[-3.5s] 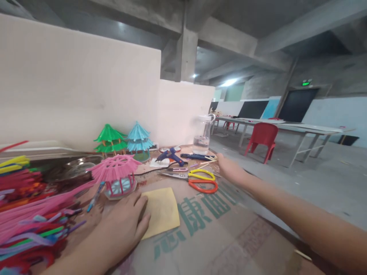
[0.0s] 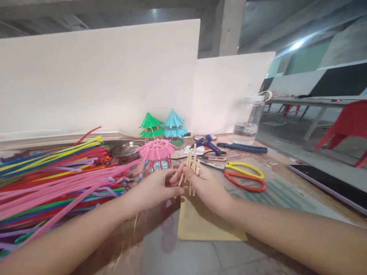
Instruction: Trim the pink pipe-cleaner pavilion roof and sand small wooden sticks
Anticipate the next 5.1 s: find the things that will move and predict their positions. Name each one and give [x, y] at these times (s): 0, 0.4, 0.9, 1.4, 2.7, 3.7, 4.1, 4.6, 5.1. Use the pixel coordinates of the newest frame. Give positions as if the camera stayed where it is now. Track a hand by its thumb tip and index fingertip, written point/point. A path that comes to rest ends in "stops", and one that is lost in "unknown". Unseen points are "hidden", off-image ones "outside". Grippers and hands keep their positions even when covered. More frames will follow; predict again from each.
bunch of small wooden sticks: [192, 170] [196, 167] [192, 163] [187, 172] [194, 176] [190, 173] [187, 179] [187, 183] [186, 184]
bunch of small wooden sticks: [180, 182] [173, 163] [176, 166] [178, 171] [171, 171] [179, 169] [172, 161] [172, 161] [177, 166]
left hand: [185, 193]/[183, 186] [174, 178]/[178, 175] [178, 171]/[178, 178] [183, 171]/[180, 177] [180, 160]/[172, 169] [181, 172]/[181, 177] [179, 165]/[179, 172] [178, 166]/[179, 176] [180, 170]/[182, 183]
right hand: [179, 165]/[178, 175] [183, 160]/[180, 163] [181, 165]/[176, 172] [174, 175]/[169, 186] [178, 174]/[173, 177] [178, 168]/[177, 177] [175, 177]/[173, 192] [174, 178]/[170, 189] [171, 188]/[175, 200]

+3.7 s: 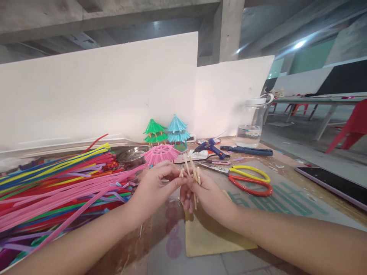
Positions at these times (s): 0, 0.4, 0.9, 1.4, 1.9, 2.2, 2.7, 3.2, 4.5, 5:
bunch of small wooden sticks: [194, 177] [190, 183] [190, 187] [189, 188] [188, 188] [189, 185] [199, 176] [201, 176] [190, 201] [195, 171]
bunch of small wooden sticks: [182, 173] [175, 165] [176, 166] [180, 170] [174, 166] [177, 167] [182, 176] [174, 165] [179, 173] [170, 164]
left hand: [185, 176]/[185, 181] [182, 170]/[183, 176] [182, 171]/[182, 180] [184, 175]/[186, 187] [177, 169]/[183, 174] [176, 170]/[183, 173] [186, 181]/[188, 190] [179, 169]/[176, 179] [184, 172]/[186, 181] [180, 162]/[177, 173]
right hand: [181, 173]/[181, 181] [179, 182]/[178, 196] [178, 182]/[174, 193] [175, 192]/[180, 204] [176, 194]/[176, 206] [177, 183]/[175, 194] [185, 172]/[186, 180] [187, 169]/[184, 175] [173, 213]/[171, 222] [184, 177]/[183, 183]

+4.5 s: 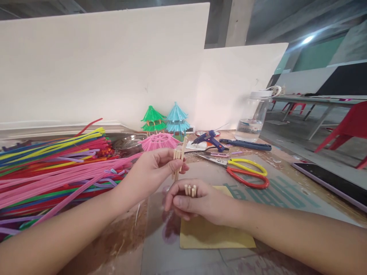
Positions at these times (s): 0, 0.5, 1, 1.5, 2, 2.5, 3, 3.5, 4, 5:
bunch of small wooden sticks: [190, 190] [194, 161] [196, 163] [198, 165] [200, 168] stops
bunch of small wooden sticks: [178, 161] [169, 151] [179, 171] [174, 177] [171, 177] [168, 177] stops
single small wooden stick: hidden hidden hidden hidden [199, 176] [199, 199] [197, 185] [196, 195] [199, 183] [203, 185]
yellow sandpaper sheet: [213, 218] [213, 218] [213, 218] [213, 218] [213, 218] [201, 213] [199, 212] [200, 214] [203, 211] [203, 211]
left hand: [183, 161]/[184, 170] [180, 149]/[176, 161] [191, 165]/[186, 170] [185, 172]/[181, 178] [185, 193]/[190, 195] [188, 227]/[193, 221] [188, 225]/[191, 220] [187, 226]/[190, 221] [189, 211]/[192, 219] [181, 203]/[194, 203]
right hand: [171, 201]/[168, 211] [182, 167]/[181, 173] [191, 158]/[185, 147] [187, 164]/[184, 166] [191, 179]/[198, 187] [189, 203]/[199, 211] [190, 198]/[195, 207] [187, 201]/[193, 208] [192, 188]/[196, 196] [194, 188]/[191, 194]

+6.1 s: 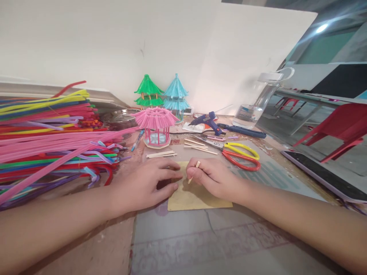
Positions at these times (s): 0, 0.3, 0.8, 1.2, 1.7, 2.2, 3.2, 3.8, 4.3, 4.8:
single small wooden stick: [194, 172] [192, 171] [193, 175] [191, 178] [190, 178] [192, 161] stops
left hand: [177, 185]/[184, 180] [178, 184]/[183, 181] [176, 184]/[183, 182] [174, 185]/[181, 183] [173, 185]/[180, 185] [178, 175]/[182, 177] [170, 166]/[169, 175] [177, 172]/[180, 177] [179, 174]/[180, 179] [176, 173]/[177, 179]
right hand: [186, 170]/[193, 185] [185, 168]/[190, 181] [183, 172]/[187, 185] [184, 171]/[191, 186] [182, 176]/[189, 189] [190, 158]/[193, 157] [193, 152]/[190, 159] [194, 153]/[190, 161] [193, 155]/[188, 162] [192, 157]/[181, 168]

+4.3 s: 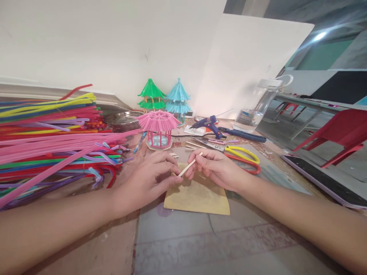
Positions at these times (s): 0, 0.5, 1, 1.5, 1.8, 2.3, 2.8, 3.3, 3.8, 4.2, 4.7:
left hand: [181, 176]/[182, 181] [178, 174]/[179, 180] [177, 174]/[177, 177] [180, 176]/[176, 179] [178, 174]/[181, 179] [179, 175]/[179, 178] [178, 178]/[178, 182] [172, 181]/[173, 187] [175, 176]/[169, 186] [180, 178]/[182, 182] [172, 176]/[172, 183]
right hand: [196, 157]/[191, 164] [194, 159]/[184, 170] [195, 160]/[181, 168] [191, 162]/[184, 170] [191, 161]/[186, 168] [190, 162]/[187, 167] [188, 166]/[186, 173] [189, 170]/[187, 178] [190, 163]/[188, 171] [189, 168]/[187, 173] [186, 169]/[186, 176]

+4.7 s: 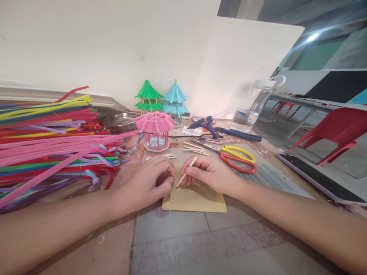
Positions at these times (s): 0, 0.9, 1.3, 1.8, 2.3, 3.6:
single small wooden stick: [186, 172] [190, 168] [190, 165] [189, 179] [186, 177] [181, 172]
left hand: [169, 177]/[170, 183] [177, 191]/[180, 176] [176, 190]/[179, 175] [174, 191]/[179, 176] [173, 188]/[178, 174] [176, 175]/[175, 181]
right hand: [183, 170]/[183, 177] [183, 171]/[188, 179] [183, 171]/[187, 179] [183, 173]/[187, 185] [180, 178]/[185, 188] [181, 171]/[184, 171]

